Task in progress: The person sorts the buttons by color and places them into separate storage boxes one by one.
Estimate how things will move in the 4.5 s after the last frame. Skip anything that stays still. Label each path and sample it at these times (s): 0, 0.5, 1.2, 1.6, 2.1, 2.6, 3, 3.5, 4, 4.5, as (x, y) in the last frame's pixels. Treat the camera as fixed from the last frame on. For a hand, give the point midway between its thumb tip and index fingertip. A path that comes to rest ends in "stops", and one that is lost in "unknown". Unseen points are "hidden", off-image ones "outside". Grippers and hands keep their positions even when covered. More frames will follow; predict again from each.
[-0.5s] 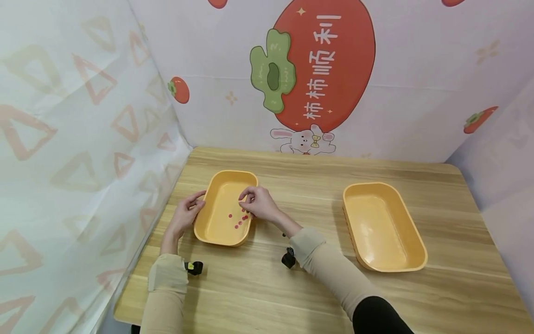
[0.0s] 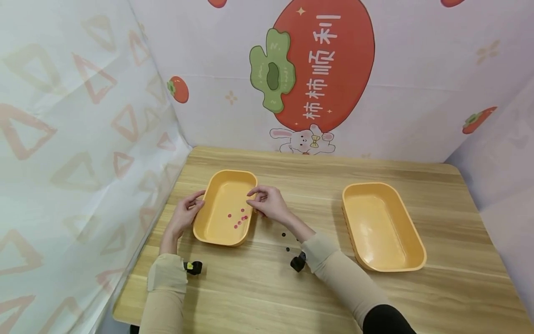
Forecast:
small black button: (284, 235) (284, 235) (284, 235) (283, 235) (281, 235) (282, 236) (284, 236) (290, 232) (307, 223) (345, 211)
right hand: (247, 200) (282, 211) (284, 233) (283, 235) (280, 235) (280, 237) (284, 239) (289, 234) (308, 226) (345, 215)

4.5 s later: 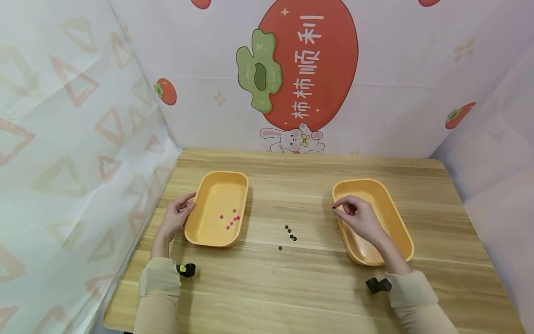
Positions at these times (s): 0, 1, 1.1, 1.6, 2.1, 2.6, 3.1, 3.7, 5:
small black button: (334, 208) (346, 221) stops
right hand: (334, 212) (349, 208) (345, 205) (311, 219) (297, 230) (288, 236) (289, 235) (291, 237) (298, 237)

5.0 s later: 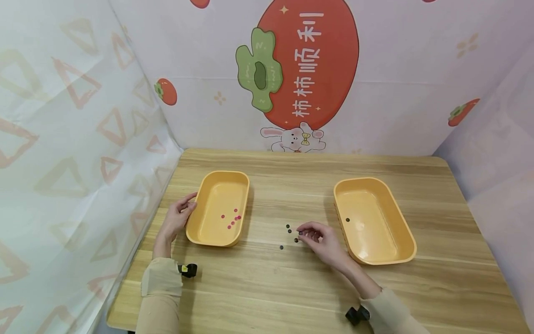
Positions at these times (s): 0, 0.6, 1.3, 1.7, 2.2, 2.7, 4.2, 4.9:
small black button: (300, 233) (339, 209) (360, 205) (358, 211) stops
right hand: (299, 236) (338, 214) (361, 207) (363, 208) (353, 206) (335, 214) (297, 246) (295, 240)

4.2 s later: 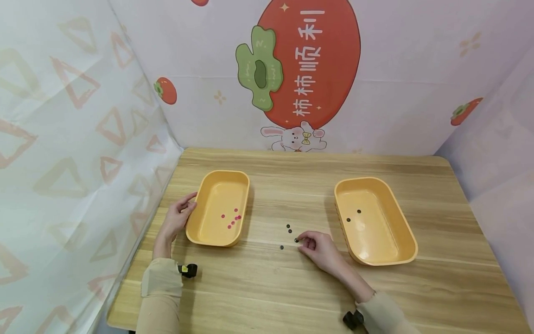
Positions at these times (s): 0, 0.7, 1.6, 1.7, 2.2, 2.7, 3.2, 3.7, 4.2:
small black button: (296, 240) (296, 237) (298, 242) (298, 243) (306, 241) (325, 233) (353, 219) (360, 215) (353, 218)
right hand: (298, 246) (296, 241) (296, 246) (296, 247) (304, 245) (323, 238) (353, 223) (359, 218) (356, 215)

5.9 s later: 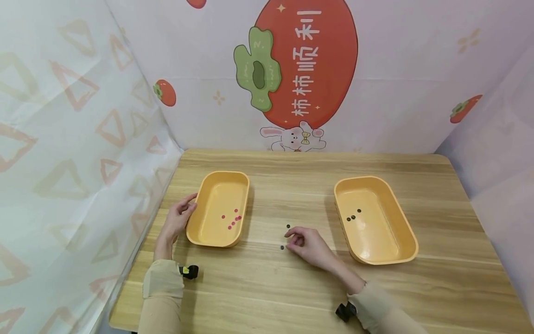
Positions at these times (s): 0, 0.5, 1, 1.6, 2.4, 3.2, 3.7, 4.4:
small black button: (282, 248) (282, 246) (283, 246) (286, 242) (302, 244) (344, 217) (355, 210) (343, 210)
right hand: (286, 244) (281, 248) (283, 250) (284, 247) (301, 247) (343, 222) (353, 213) (351, 210)

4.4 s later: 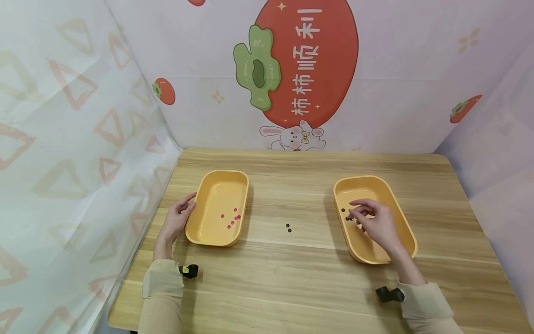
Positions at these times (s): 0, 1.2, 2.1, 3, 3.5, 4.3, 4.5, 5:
right hand: (351, 209) (294, 228) (291, 231) (288, 229) (284, 232) (285, 234) stops

